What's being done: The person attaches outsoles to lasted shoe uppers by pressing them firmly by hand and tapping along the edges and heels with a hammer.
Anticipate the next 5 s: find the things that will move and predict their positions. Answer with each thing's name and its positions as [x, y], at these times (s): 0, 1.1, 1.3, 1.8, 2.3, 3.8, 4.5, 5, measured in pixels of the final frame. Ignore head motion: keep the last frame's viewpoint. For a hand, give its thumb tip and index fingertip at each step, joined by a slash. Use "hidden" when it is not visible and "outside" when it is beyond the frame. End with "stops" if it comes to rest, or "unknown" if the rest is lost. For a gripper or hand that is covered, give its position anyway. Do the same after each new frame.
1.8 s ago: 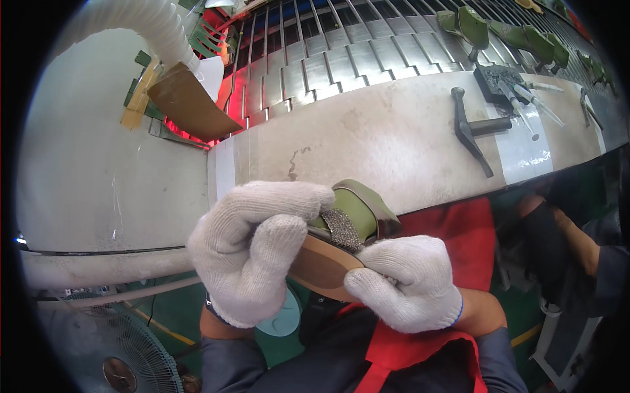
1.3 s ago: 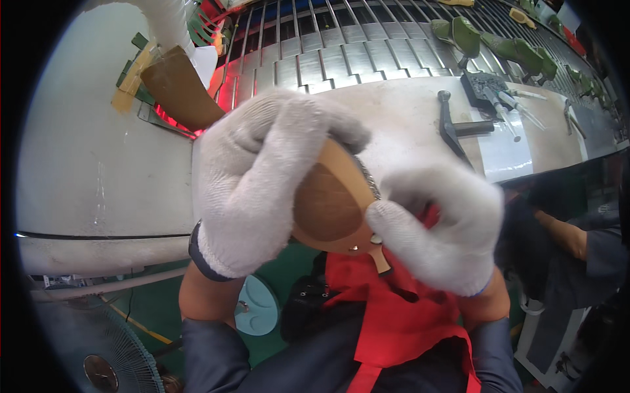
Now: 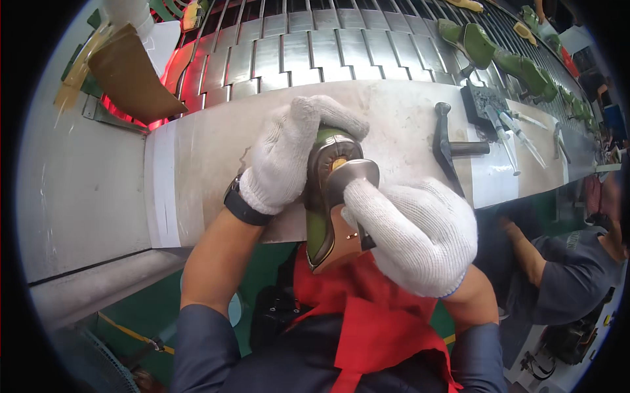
heeled shoe on green last: [335, 196] [342, 200] [360, 207] [358, 202] [357, 201] [345, 203] [343, 201] [344, 187]
left hand: [304, 95]/[358, 128] [331, 90]/[349, 100] [365, 93]/[373, 100] [363, 96]/[372, 93] [377, 117]/[385, 101] [333, 232]/[320, 193] [342, 237]/[333, 203] [353, 236]/[327, 185]
right hand: [380, 224]/[354, 190] [380, 142]/[372, 133] [368, 136]/[377, 125] [369, 138]/[385, 119] [368, 165]/[382, 130] [355, 215]/[345, 169] [353, 224]/[346, 179] [356, 181]/[347, 145]

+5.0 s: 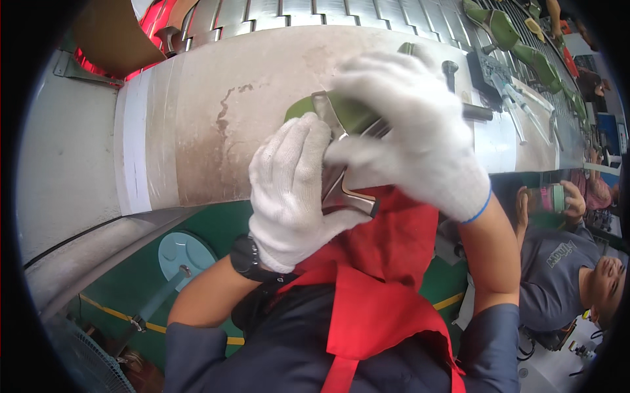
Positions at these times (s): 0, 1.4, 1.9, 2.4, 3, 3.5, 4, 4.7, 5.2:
heeled shoe on green last: [345, 133] [374, 111] [377, 112] [383, 115] [382, 110] [364, 119] [362, 123] [361, 119] [359, 116]
cobbler's hammer: [465, 110] [479, 153] [473, 130] [479, 58] [462, 157] [419, 201] [406, 212] [396, 222] [462, 157]
left hand: [349, 200]/[324, 126] [363, 141]/[380, 54] [361, 146]/[391, 68] [360, 147]/[393, 64] [368, 135]/[386, 60] [352, 151]/[372, 63] [343, 170]/[356, 76] [354, 177]/[355, 73] [352, 162]/[365, 62]
right hand: [360, 126]/[353, 78] [464, 136]/[458, 107] [441, 127]/[427, 96] [446, 50]/[427, 37] [419, 150]/[428, 114] [376, 186]/[390, 151] [367, 201]/[376, 171] [354, 216]/[356, 183] [425, 127]/[439, 105]

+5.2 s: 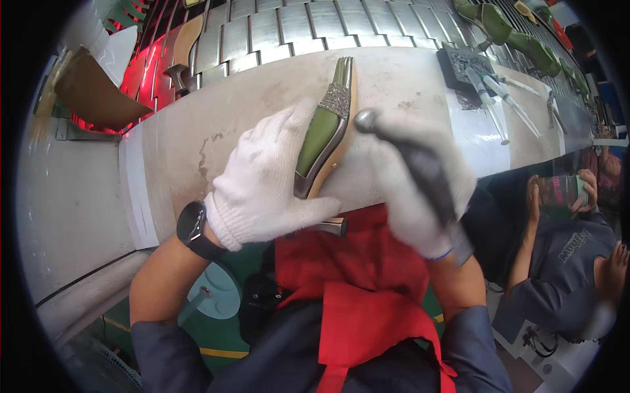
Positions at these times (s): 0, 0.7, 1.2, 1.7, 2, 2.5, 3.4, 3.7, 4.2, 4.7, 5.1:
heeled shoe on green last: [320, 147] [334, 137] [324, 123] [389, 234] [289, 228] [280, 180] [277, 180] [278, 180] [283, 176] [282, 179] [286, 183]
cobbler's hammer: [421, 172] [426, 55] [465, 154] [572, 274] [512, 371] [367, 345] [283, 321] [266, 353] [313, 234] [305, 128] [282, 106]
left hand: [323, 191]/[314, 94] [340, 147]/[334, 83] [377, 180]/outside [421, 215]/[455, 120] [386, 276]/[397, 250] [329, 228]/[286, 210] [312, 225]/[303, 217] [314, 225]/[303, 215] [314, 228]/[304, 220] [317, 225]/[300, 234] [323, 233]/[308, 235]
right hand: [377, 148]/[386, 123] [377, 47]/[371, 54] [413, 119]/[400, 107] [505, 304]/[518, 177] [436, 364]/[458, 338] [368, 231]/[358, 212] [332, 296]/[318, 278] [331, 324]/[323, 308] [353, 266]/[347, 226] [333, 193]/[327, 169] [307, 147]/[303, 126]

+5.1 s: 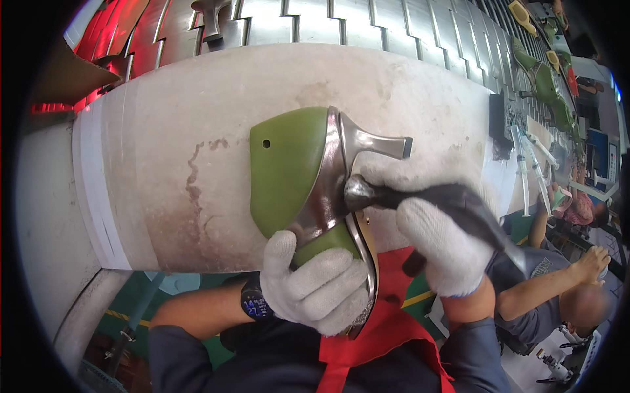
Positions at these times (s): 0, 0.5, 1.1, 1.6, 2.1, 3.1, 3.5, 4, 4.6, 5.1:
heeled shoe on green last: [320, 211] [313, 203] [314, 190] [319, 185] [332, 172] [240, 205] [392, 126] [479, 12] stops
cobbler's hammer: [443, 204] [452, 192] [480, 322] [469, 336] [444, 147] [450, 151] stops
left hand: [356, 270]/[359, 288] [356, 267]/[355, 279] [357, 255]/[359, 276] [357, 256]/[359, 261] [369, 260]/[361, 250] [109, 289]/[150, 222] [237, 215]/[205, 183] [246, 212]/[223, 183] [233, 209]/[214, 185] [235, 206]/[212, 183]
right hand: [396, 210]/[382, 168] [390, 222]/[379, 188] [467, 319]/[467, 271] [436, 328]/[446, 293] [449, 144]/[464, 122] [405, 271]/[351, 244] [469, 202]/[428, 150] [512, 17]/[514, 13] [392, 74]/[396, 81] [406, 80]/[409, 77]

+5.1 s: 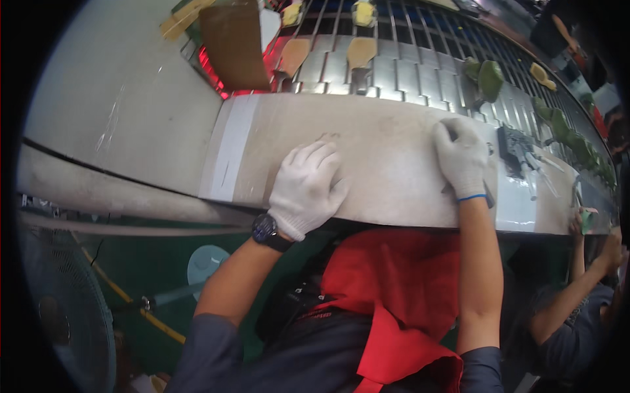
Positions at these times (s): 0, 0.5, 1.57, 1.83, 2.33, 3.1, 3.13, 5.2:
tan outsole with metallic heel: [361, 57] [361, 57] [358, 60] [405, 62] stops
tan outsole with metallic heel: [293, 57] [293, 57] [293, 57] [293, 57] [335, 53] [409, 97] [407, 94] [379, 105]
metallic shoe upper on green last: [292, 14] [292, 14] [292, 14] [292, 14] [292, 14] [293, 11] [291, 11] [289, 129]
left hand: [344, 177]/[338, 156] [343, 182]/[338, 158] [373, 84]/[356, 78] [383, 76]/[369, 56] [344, 65]/[335, 66] [305, 21]/[271, 18] [304, 20]/[272, 17] unknown
right hand: [442, 123]/[445, 125] [439, 130]/[441, 126] [398, 120]/[404, 107] [400, 122]/[406, 108] [409, 110]/[409, 95] [404, 114]/[401, 119] [405, 114]/[400, 116] [375, 124]/[377, 133]

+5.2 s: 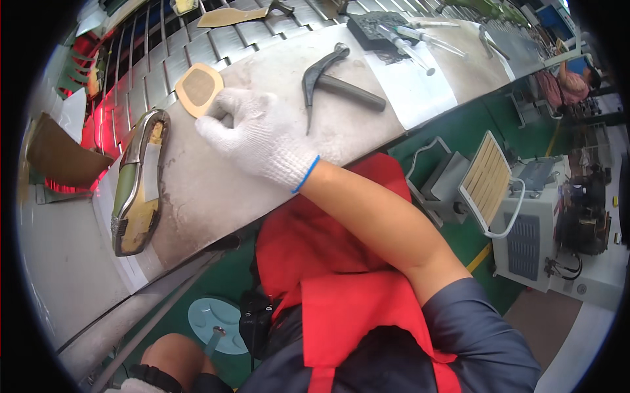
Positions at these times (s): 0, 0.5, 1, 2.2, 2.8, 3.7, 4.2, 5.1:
tan outsole with metallic heel: [203, 93] [202, 100] [196, 103] [311, 206] [165, 267] [179, 266] [190, 219] [185, 290]
metallic shoe upper on green last: [140, 184] [140, 184] [140, 184] [143, 198] [161, 187] [186, 191] [220, 206] [214, 185]
right hand: [206, 119]/[219, 122] [200, 126]/[210, 129] [200, 129]/[214, 136] [313, 238]/[293, 238] [219, 273]/[217, 269] [231, 268]/[212, 262] [239, 213]/[227, 211] [245, 263]/[236, 259]

